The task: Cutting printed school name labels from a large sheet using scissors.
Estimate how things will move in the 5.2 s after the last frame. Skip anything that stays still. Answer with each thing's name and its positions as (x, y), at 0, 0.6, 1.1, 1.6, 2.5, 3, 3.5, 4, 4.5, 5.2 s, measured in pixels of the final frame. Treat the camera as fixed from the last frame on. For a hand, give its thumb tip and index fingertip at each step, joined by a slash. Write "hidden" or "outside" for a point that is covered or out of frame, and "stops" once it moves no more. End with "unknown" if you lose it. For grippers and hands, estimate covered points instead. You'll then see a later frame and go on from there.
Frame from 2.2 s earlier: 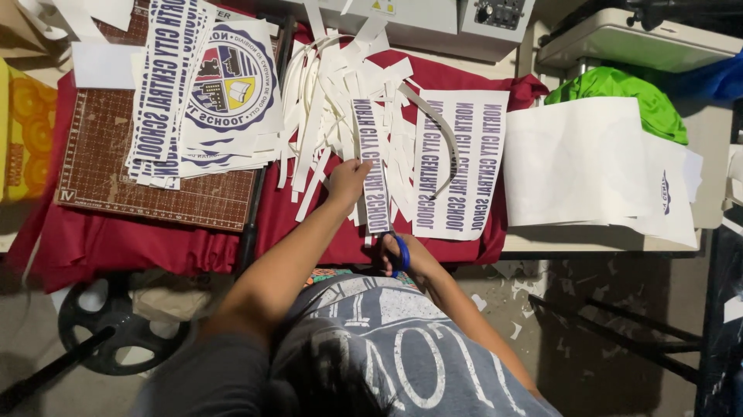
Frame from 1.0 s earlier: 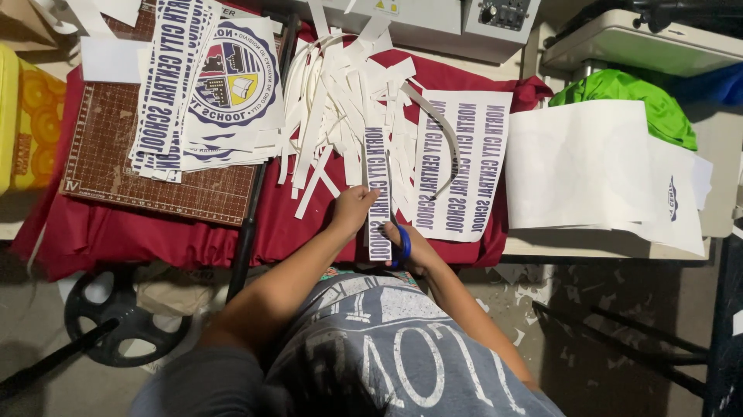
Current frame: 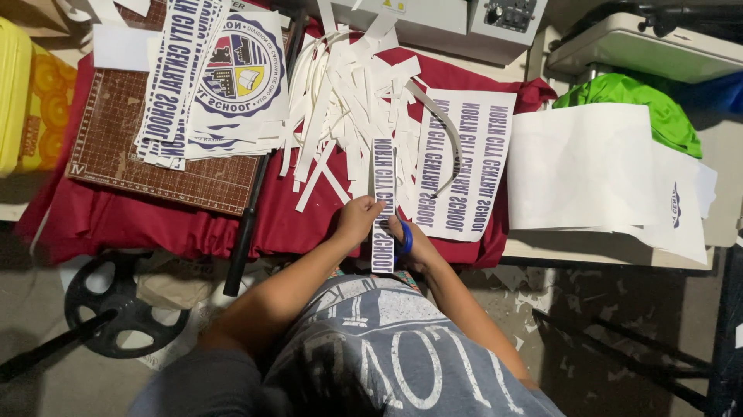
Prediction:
blue-handled scissors: (396, 208) (397, 208) (400, 205) (403, 189) (390, 177) (541, 185) (545, 206) (540, 166) (495, 137) (465, 161)
school name label strip: (383, 206) (383, 209) (384, 208) (386, 198) (172, 87) (203, 74) stops
sheet of printed school names: (463, 166) (463, 166) (463, 166) (463, 166) (463, 166) (463, 166) (463, 166) (546, 173) (459, 127) (437, 151)
long curved paper offcut: (450, 129) (450, 129) (450, 129) (450, 129) (450, 129) (450, 129) (520, 148) (428, 115) hidden hidden
left hand: (383, 203)/(379, 212) (384, 207)/(378, 215) (384, 206)/(380, 215) (383, 192)/(379, 199) (221, 114)/(171, 71) (394, 155)/(403, 133) (459, 193)/(466, 192) (357, 159)/(366, 151) (346, 158)/(378, 160) (374, 192)/(377, 184)
right hand: (391, 217)/(380, 234) (393, 214)/(383, 231) (394, 208)/(384, 226) (396, 196)/(388, 215) (382, 189)/(382, 200) (511, 192)/(518, 202) (513, 215)/(526, 218) (505, 179)/(515, 182) (466, 145)/(476, 147) (439, 182)/(458, 184)

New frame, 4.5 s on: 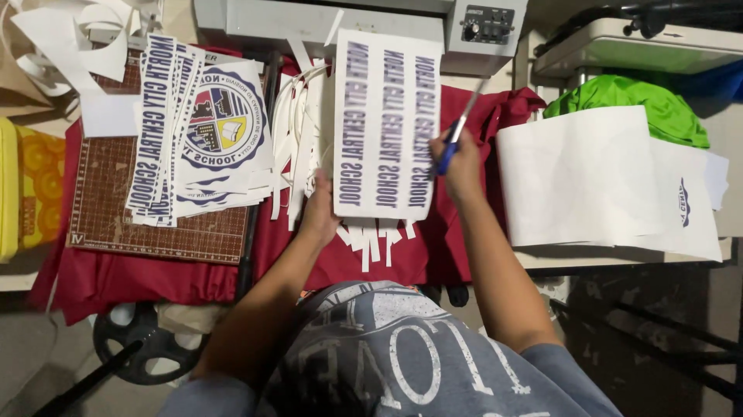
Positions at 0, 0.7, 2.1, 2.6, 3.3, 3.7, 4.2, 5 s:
blue-handled scissors: (457, 130) (435, 157) (404, 229) (401, 230) (396, 221) (394, 214) (400, 210) (408, 202)
sheet of printed school names: (388, 125) (379, 152) (367, 107) (350, 93) (369, 102) (365, 112) (381, 126) (387, 155)
left hand: (317, 171)/(351, 168) (353, 200)/(356, 192) (345, 168)/(345, 151) (332, 159)/(333, 142) (340, 170)/(341, 155) (341, 178)/(342, 162) (350, 190)/(352, 173) (354, 211)/(359, 196)
right hand: (431, 141)/(442, 142) (412, 181)/(432, 181) (416, 262)/(397, 259) (413, 262)/(395, 263) (401, 248)/(390, 254) (392, 237)/(388, 250) (396, 227)/(390, 241) (410, 212)/(387, 229)

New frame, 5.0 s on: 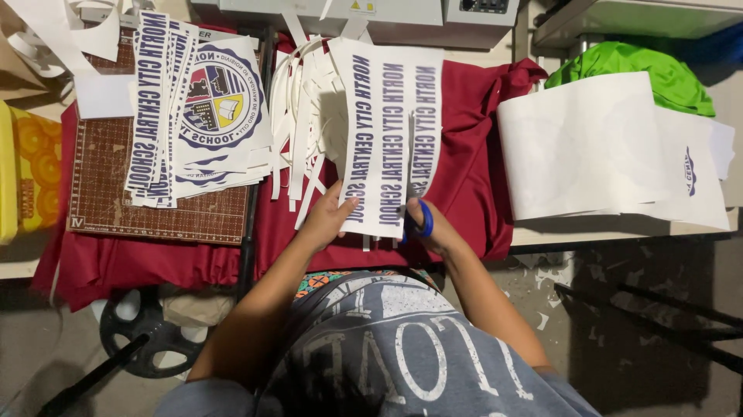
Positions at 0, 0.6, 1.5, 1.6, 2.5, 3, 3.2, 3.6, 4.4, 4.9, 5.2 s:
blue-handled scissors: (412, 189) (417, 177) (423, 161) (424, 157) (513, 203) (525, 223) (536, 216) (483, 177) (452, 157) (442, 230) (434, 228)
sheet of printed school names: (390, 141) (397, 154) (397, 172) (395, 172) (352, 144) stops
school name label strip: hidden hidden hidden hidden (482, 179) (490, 172) (491, 180) (379, 175) (360, 176) (362, 178) (371, 180)
left hand: (357, 199)/(361, 183) (358, 209)/(364, 194) (360, 221)/(366, 205) (359, 223)/(363, 204) (423, 256)/(443, 226) (458, 246)/(465, 239) (468, 223)/(467, 221) (315, 154)/(314, 155) (364, 188)/(373, 185) (413, 174)/(406, 165) (422, 176)/(418, 167)
right hand: (414, 199)/(390, 217) (418, 186)/(390, 195) (420, 168)/(396, 177) (422, 163)/(397, 172) (484, 206)/(488, 217) (495, 225)/(499, 231) (504, 219)/(509, 218) (461, 196)/(468, 187) (429, 169)/(434, 166) (432, 250)/(429, 247) (430, 255)/(420, 247)

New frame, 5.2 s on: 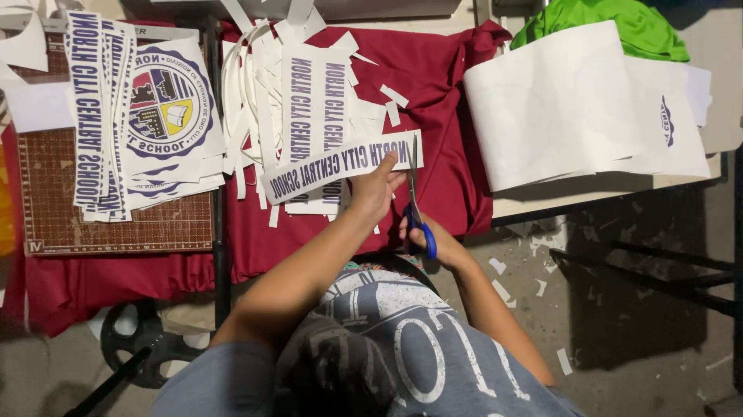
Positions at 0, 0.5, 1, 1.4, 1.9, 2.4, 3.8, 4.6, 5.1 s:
blue-handled scissors: (413, 205) (407, 203) (408, 198) (415, 195) (428, 231) (411, 225) (401, 209) (401, 201) (402, 195)
school name label strip: (342, 163) (342, 164) (340, 167) (369, 90) (355, 129) (363, 129) (370, 131) (375, 135) (378, 142)
left hand: (394, 153)/(390, 144) (393, 154)/(386, 143) (394, 163)/(390, 154) (408, 123)/(402, 108) (386, 179)/(389, 182) (388, 184)/(394, 186) (388, 188)/(392, 193) (387, 192)/(391, 195) (389, 201)/(394, 202)
right hand: (411, 233)/(403, 226) (405, 229)/(399, 231) (403, 221)/(400, 228) (410, 212)/(405, 226) (436, 249)/(424, 255) (420, 241)/(412, 257) (407, 224)/(403, 243) (399, 213)/(400, 229) (402, 202)/(398, 224)

